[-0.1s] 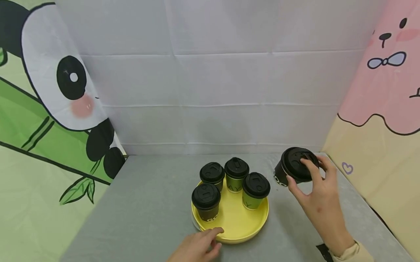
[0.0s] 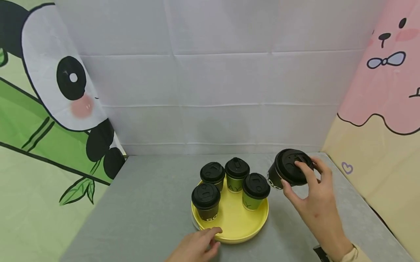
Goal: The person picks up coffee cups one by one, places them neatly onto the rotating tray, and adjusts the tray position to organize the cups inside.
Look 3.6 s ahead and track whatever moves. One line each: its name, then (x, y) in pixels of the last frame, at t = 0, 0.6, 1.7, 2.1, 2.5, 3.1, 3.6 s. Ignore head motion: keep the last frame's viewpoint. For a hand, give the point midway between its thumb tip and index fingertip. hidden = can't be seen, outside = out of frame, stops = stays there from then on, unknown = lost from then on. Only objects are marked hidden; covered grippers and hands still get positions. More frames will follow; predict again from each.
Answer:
black coffee cup with lid: (289, 170) (251, 197) (243, 211) stops
left hand: (216, 239) (215, 240) (223, 244) stops
right hand: (284, 172) (245, 201) (236, 213) (235, 212) (236, 212) (235, 212) (242, 205)

